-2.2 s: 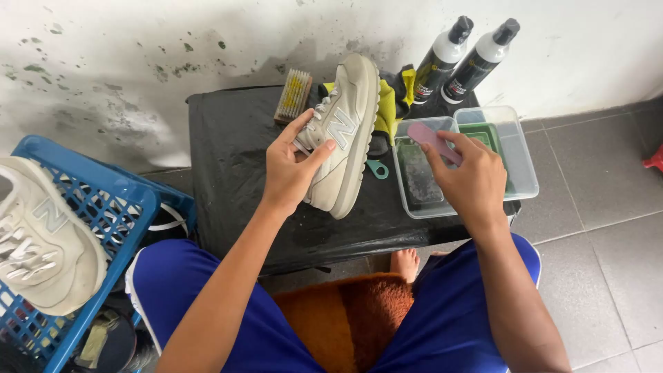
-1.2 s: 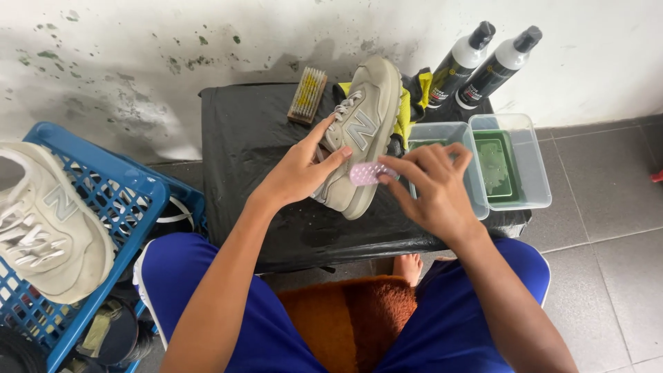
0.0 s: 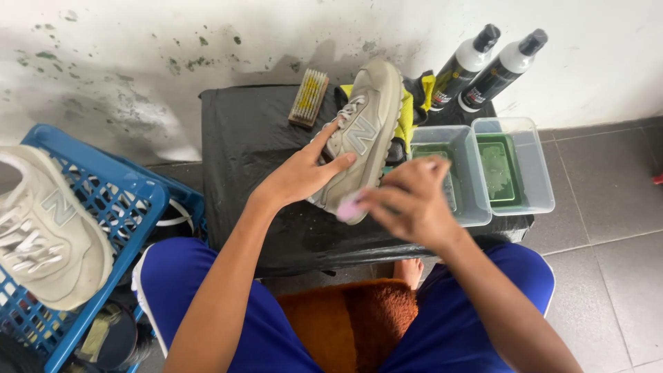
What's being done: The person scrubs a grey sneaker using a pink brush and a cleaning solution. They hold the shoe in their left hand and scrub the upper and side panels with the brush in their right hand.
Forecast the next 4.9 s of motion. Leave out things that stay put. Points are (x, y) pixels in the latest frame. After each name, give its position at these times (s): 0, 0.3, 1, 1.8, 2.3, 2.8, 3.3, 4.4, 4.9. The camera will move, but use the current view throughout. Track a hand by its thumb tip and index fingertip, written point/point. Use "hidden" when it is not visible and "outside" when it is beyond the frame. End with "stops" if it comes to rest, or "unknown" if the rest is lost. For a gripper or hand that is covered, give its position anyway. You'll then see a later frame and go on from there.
pink scrub brush: (365, 200) (375, 184) (368, 190) (383, 174) (376, 179) (381, 166) (370, 186) (384, 166) (444, 161)
left hand: (354, 158)/(340, 122) (355, 159)/(339, 121) (354, 161)/(337, 123) (351, 167)/(328, 119) (348, 164)/(325, 120) (349, 163)/(326, 120) (348, 164)/(328, 119) (350, 167)/(330, 121) (350, 171)/(334, 120)
right hand: (360, 208)/(364, 195) (375, 191)/(376, 175) (365, 198)/(369, 183) (375, 189)/(382, 162) (368, 195)/(377, 166) (376, 180)/(388, 155) (359, 200)/(365, 177) (375, 173)/(383, 156) (434, 161)/(444, 154)

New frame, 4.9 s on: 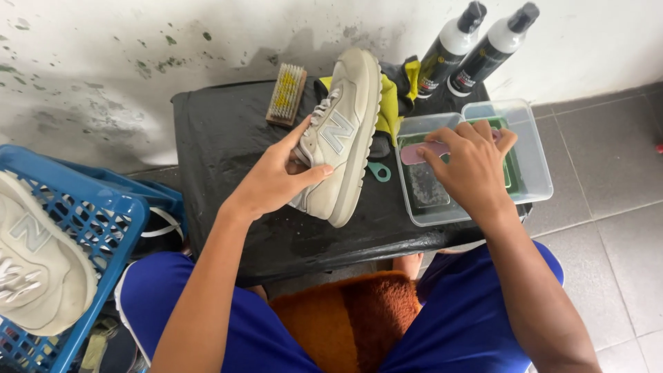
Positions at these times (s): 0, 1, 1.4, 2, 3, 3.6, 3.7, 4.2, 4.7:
grey New Balance sneaker: (340, 137) (346, 136) (346, 134) (346, 135) (348, 137) (350, 137) (350, 136) (353, 138) (348, 137)
pink scrub brush: (431, 151) (358, 186) (350, 200) (358, 182) (362, 178) (359, 182) (349, 202) (370, 174) (358, 192)
left hand: (330, 171)/(311, 117) (334, 169)/(315, 117) (334, 170)/(315, 118) (334, 169)/(315, 119) (338, 167)/(319, 123) (341, 165)/(323, 120) (341, 166)/(323, 123) (347, 168)/(326, 122) (343, 167)/(321, 125)
right hand: (421, 152)/(431, 144) (352, 191)/(358, 174) (343, 208)/(351, 189) (351, 181)/(363, 164) (362, 178)/(371, 163) (353, 182)/(366, 162) (343, 201)/(350, 182) (354, 183)/(368, 166) (351, 195)/(361, 178)

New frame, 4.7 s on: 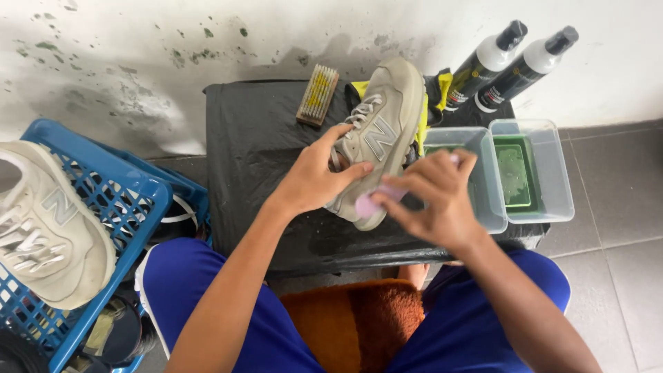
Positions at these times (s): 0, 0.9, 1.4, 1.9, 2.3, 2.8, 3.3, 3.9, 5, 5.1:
pink scrub brush: (384, 196) (383, 196) (406, 165) (378, 205) (386, 194) (378, 215) (391, 199) (377, 214) (395, 184) (411, 167)
left hand: (372, 169)/(351, 127) (370, 163)/(360, 136) stops
right hand: (377, 198)/(389, 182) (378, 190)/(393, 178) (394, 167)/(410, 154) (370, 206)/(379, 189) (372, 210)/(384, 191) (372, 216)/(383, 200) (379, 217)/(388, 196) (368, 222)/(379, 205) (382, 202)/(394, 183) (398, 171)/(415, 155)

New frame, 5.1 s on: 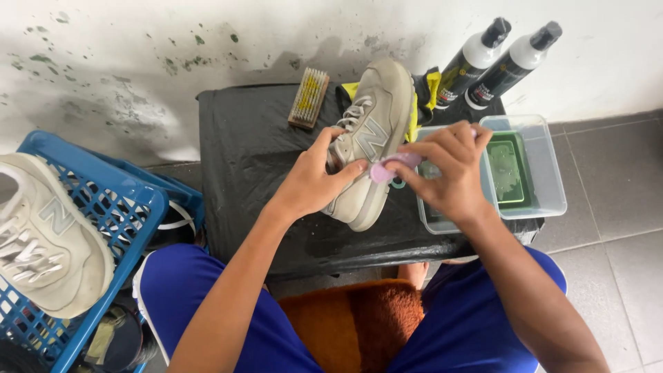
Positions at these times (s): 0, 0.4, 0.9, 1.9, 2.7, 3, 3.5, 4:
pink scrub brush: (399, 164) (381, 188) (445, 145) (380, 185) (381, 190) (380, 194) (396, 168) (394, 166)
right hand: (387, 169)/(403, 153) (377, 187)/(390, 170) (434, 151)/(446, 143) (377, 182)/(394, 167) (370, 202)/(381, 186) (373, 201)/(384, 181) (388, 167)/(405, 154) (385, 182)/(394, 170)

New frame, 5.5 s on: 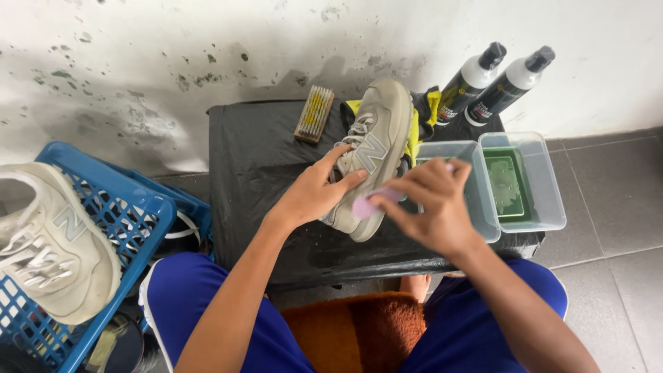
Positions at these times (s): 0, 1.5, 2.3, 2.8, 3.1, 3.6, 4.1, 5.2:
grey New Balance sneaker: (370, 157) (378, 159) stops
pink scrub brush: (381, 199) (381, 209) (441, 165) (386, 214) (379, 223) (381, 223) (404, 195) (372, 227)
left hand: (365, 176)/(354, 146) (373, 178)/(356, 148) stops
right hand: (375, 205)/(388, 190) (381, 205)/(390, 201) (441, 159)/(459, 159) (380, 218)/(400, 208) (370, 232)/(389, 222) (375, 220)/(399, 213) (389, 207)/(413, 199) (366, 229)/(387, 224)

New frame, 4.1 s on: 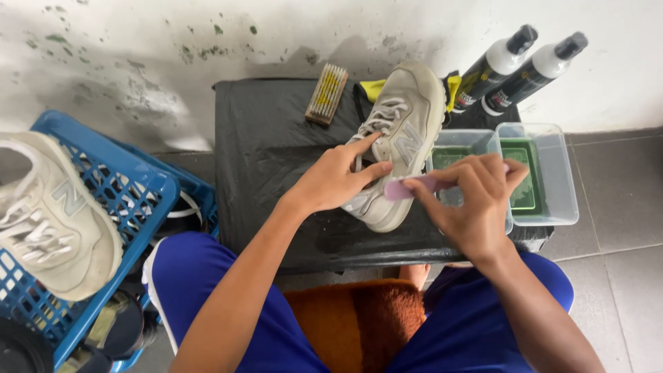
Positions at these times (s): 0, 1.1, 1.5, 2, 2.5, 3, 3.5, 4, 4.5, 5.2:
pink scrub brush: (417, 185) (382, 217) (403, 198) (377, 227) (395, 212) (401, 196) (385, 213) (391, 205) (410, 183) (389, 219)
left hand: (392, 169)/(379, 133) (389, 168)/(378, 131) (386, 168)/(376, 133) (382, 170)/(372, 135) (383, 174)/(373, 138) (380, 171)/(371, 136) (379, 173)/(370, 138) (381, 172)/(371, 136) (381, 172)/(371, 136) (376, 171)/(366, 136)
right hand: (401, 196)/(426, 190) (376, 218)/(398, 214) (387, 209)/(413, 203) (371, 227)/(398, 226) (389, 210)/(416, 206) (386, 207)/(411, 202) (380, 210)/(405, 200) (390, 196)/(414, 188) (398, 186)/(424, 179) (386, 210)/(410, 203)

